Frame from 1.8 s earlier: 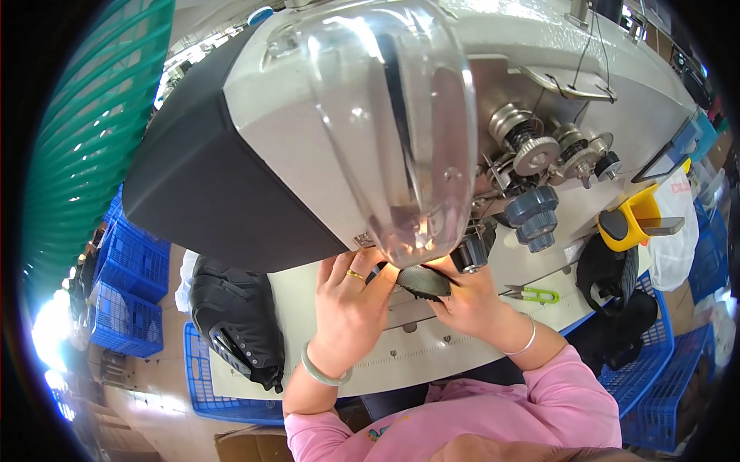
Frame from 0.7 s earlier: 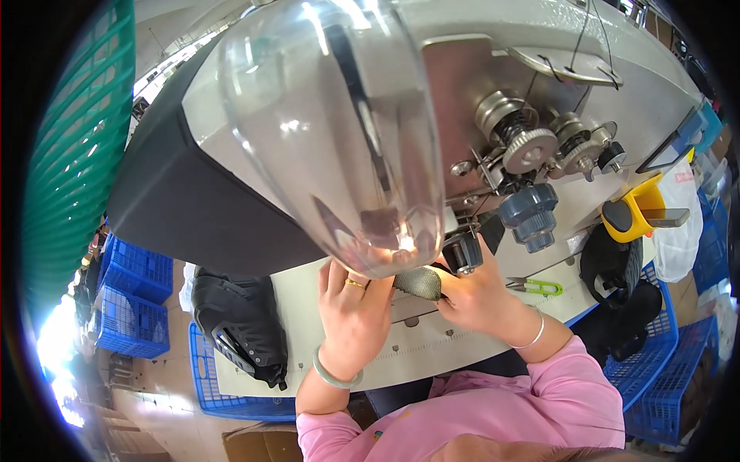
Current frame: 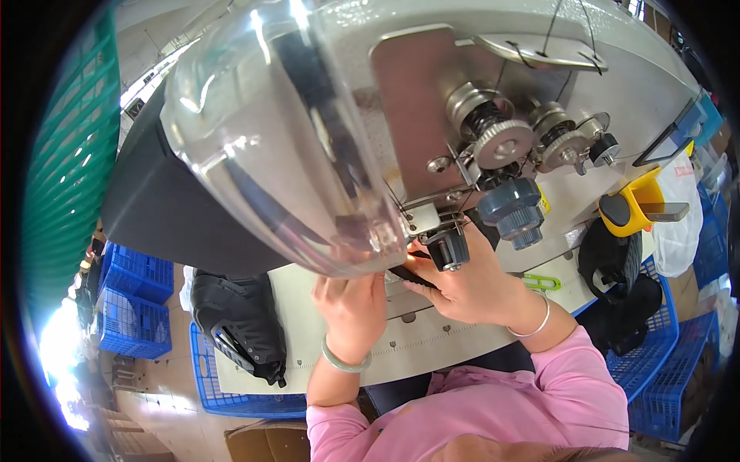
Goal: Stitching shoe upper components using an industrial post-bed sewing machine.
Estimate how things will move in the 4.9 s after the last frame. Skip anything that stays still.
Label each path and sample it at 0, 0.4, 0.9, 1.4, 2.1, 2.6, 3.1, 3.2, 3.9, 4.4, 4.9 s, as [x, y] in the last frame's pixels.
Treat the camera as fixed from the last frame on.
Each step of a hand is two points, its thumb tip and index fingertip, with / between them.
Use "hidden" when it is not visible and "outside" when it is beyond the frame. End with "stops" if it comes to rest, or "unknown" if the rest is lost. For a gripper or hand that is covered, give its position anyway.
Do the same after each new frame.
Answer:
left hand: [373, 261]/[372, 253] [379, 280]/[386, 265] [379, 281]/[383, 264] [379, 276]/[384, 264] [379, 276]/[386, 260] [376, 275]/[384, 261] [379, 276]/[380, 263] [376, 278]/[382, 259] [381, 248]/[377, 241] [368, 271]/[378, 260] [374, 273]/[384, 256]
right hand: [414, 288]/[398, 262] [429, 287]/[417, 273] [432, 281]/[418, 268] [420, 284]/[418, 270] [430, 287]/[410, 268] [436, 281]/[422, 268] [434, 278]/[434, 272] [432, 278]/[433, 272] [404, 280]/[403, 263] [425, 285]/[408, 271] [431, 277]/[413, 260]

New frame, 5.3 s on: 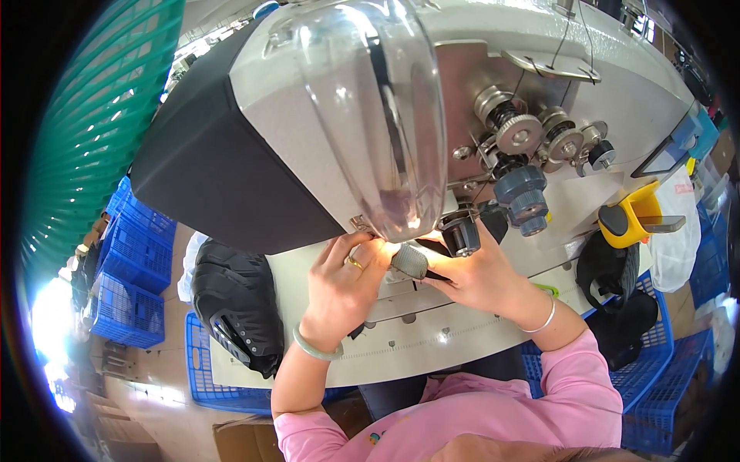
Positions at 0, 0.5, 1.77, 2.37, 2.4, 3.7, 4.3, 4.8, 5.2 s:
black shoe upper: [419, 261] [421, 258] [424, 262] [419, 262] [419, 262] [435, 267] [469, 239] stops
left hand: [379, 265]/[389, 251] [383, 248]/[382, 239] [385, 270]/[397, 253] [384, 273]/[394, 255] [384, 274]/[393, 255] [381, 271]/[392, 256] [377, 267]/[387, 252] [377, 257]/[382, 243] [380, 263]/[389, 252]
right hand: [423, 282]/[419, 262] [409, 277]/[405, 260] [440, 271]/[416, 258] [434, 276]/[418, 257] [434, 276]/[418, 256] [427, 265]/[423, 241] [414, 264]/[419, 248] stops

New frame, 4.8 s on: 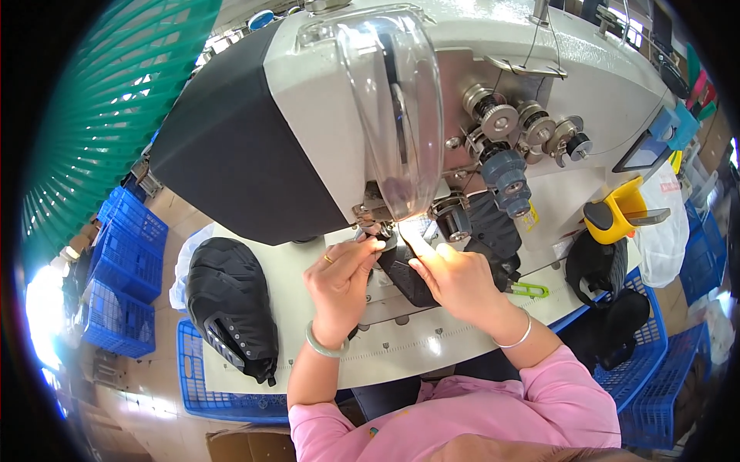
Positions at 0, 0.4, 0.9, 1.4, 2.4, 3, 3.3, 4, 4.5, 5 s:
black shoe upper: [460, 244] [461, 243] [458, 245] [419, 256] [412, 242] [376, 241] [376, 245] [376, 237] [367, 236] [364, 235]
left hand: [370, 259]/[375, 245] [373, 265]/[382, 253] [372, 255]/[379, 241] [371, 254]/[377, 243] [378, 265]/[379, 259] [345, 223]/[343, 215] [353, 224]/[353, 213] [361, 229]/[361, 221] [350, 219]/[349, 209] [351, 212]/[358, 193]
right hand: [410, 266]/[413, 245] [408, 262]/[412, 245] [409, 253]/[407, 227] [411, 250]/[426, 245] [410, 236]/[429, 234] [392, 251]/[400, 246] [423, 266]/[422, 249] [430, 250]/[417, 232] [429, 238]/[420, 226] [431, 211]/[423, 199]

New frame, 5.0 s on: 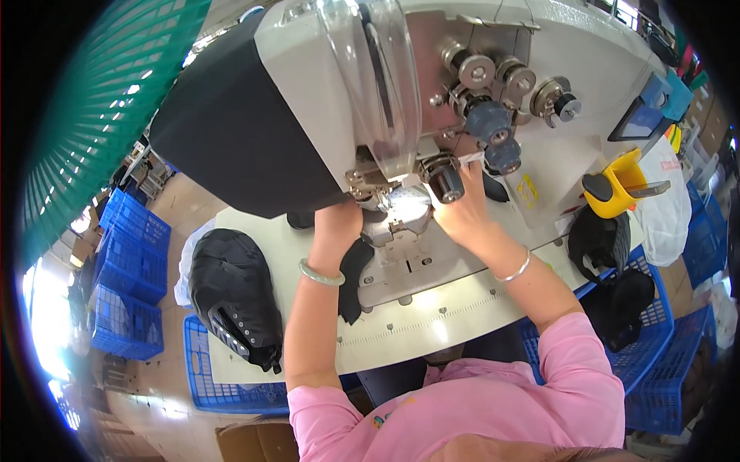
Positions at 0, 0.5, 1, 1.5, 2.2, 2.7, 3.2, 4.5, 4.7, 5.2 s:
black shoe upper: [364, 216] [288, 251] [414, 330] [436, 345] [434, 345] [436, 317] [467, 73] [515, 351] [467, 362] [433, 357]
left hand: [350, 193]/[356, 175] [254, 230]/[251, 223] [372, 276]/[376, 295] [406, 288]/[413, 307] [405, 300]/[416, 305] [420, 305]/[405, 245] outside [521, 293]/[529, 115] [435, 313]/[452, 208] [402, 334]/[398, 260]
right hand: [430, 189]/[421, 177] [387, 253]/[374, 234] [397, 293]/[403, 298] [421, 267]/[420, 299] [416, 269]/[431, 298] [436, 251]/[444, 267] outside [564, 178]/[543, 133] [481, 240]/[470, 218] [431, 278]/[426, 265]

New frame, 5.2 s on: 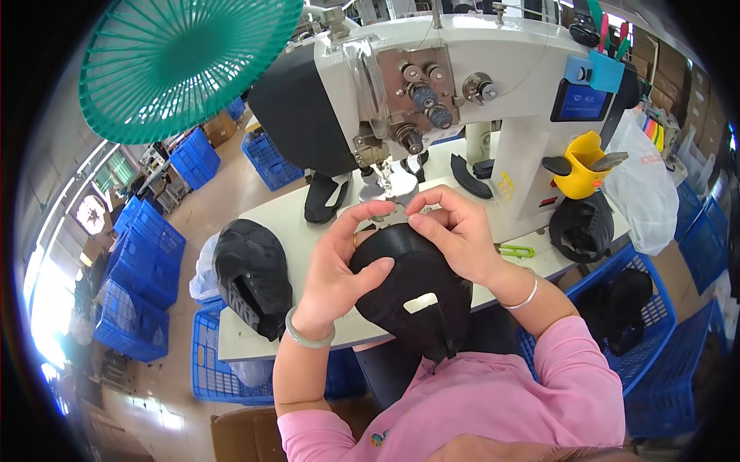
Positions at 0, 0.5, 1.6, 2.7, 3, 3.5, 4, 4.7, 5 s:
black shoe upper: [416, 289] [400, 297] [376, 307] hidden hidden hidden hidden hidden hidden
black shoe upper: [580, 226] [580, 226] [580, 226] [580, 226] [587, 232] [585, 258] [467, 306] [456, 279] [455, 277]
left hand: [390, 263]/[387, 205] [375, 274]/[385, 229] [341, 282]/[341, 266] [364, 258]/[360, 234] [364, 259]/[358, 239] [363, 259]/[356, 238] [378, 259]/[369, 235] [354, 249]/[341, 225] [246, 293]/[213, 292]
right hand: [411, 221]/[408, 213] [402, 232]/[400, 226] [398, 273]/[388, 253] [539, 242]/[535, 235] [604, 245]/[616, 222] [615, 244]/[613, 235] [481, 288]/[463, 280] [466, 260]/[443, 253] [457, 267]/[441, 247]

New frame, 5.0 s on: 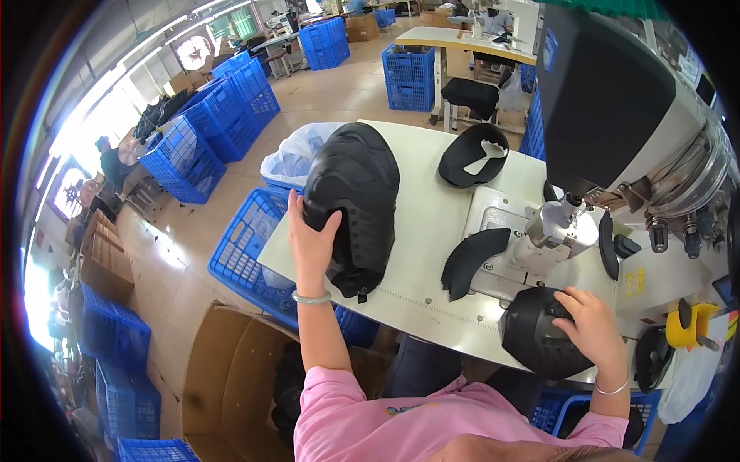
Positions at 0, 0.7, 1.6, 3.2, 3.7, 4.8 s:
black shoe upper: [350, 210] [411, 280] [433, 313] [451, 388] [452, 398] [429, 351]
left hand: [335, 213]/[295, 190] [395, 287]/[361, 244] [423, 325]/[389, 280] [441, 382]/[459, 324] [439, 385]/[468, 342] [417, 327]/[416, 286]
right hand: [557, 326]/[559, 299] [431, 283]/[451, 226] [467, 302]/[474, 262] [484, 350]/[474, 334] [484, 370]/[472, 351] [482, 358]/[478, 330]

